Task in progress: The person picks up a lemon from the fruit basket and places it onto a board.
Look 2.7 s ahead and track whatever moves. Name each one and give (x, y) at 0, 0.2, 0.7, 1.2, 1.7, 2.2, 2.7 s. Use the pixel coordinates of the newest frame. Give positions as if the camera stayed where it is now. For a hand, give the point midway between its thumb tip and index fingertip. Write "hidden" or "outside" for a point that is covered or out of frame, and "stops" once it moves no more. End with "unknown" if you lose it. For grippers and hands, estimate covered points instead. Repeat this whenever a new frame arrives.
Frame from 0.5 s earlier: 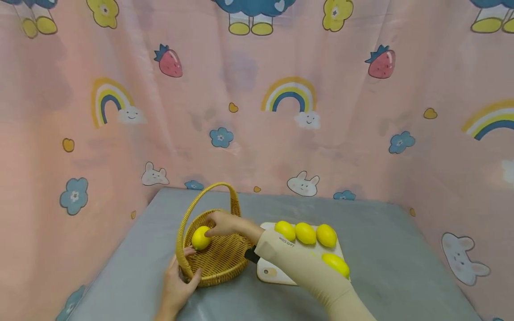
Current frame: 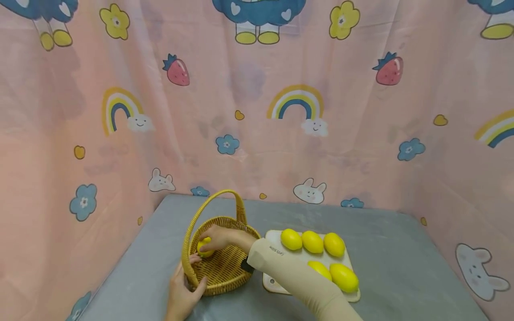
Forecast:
yellow lemon: (206, 247) (210, 250) (219, 258) (228, 247) (290, 254) (292, 271) (291, 272)
right hand: (207, 244) (207, 251) (220, 258) (228, 248) (288, 255) (291, 270) (288, 269)

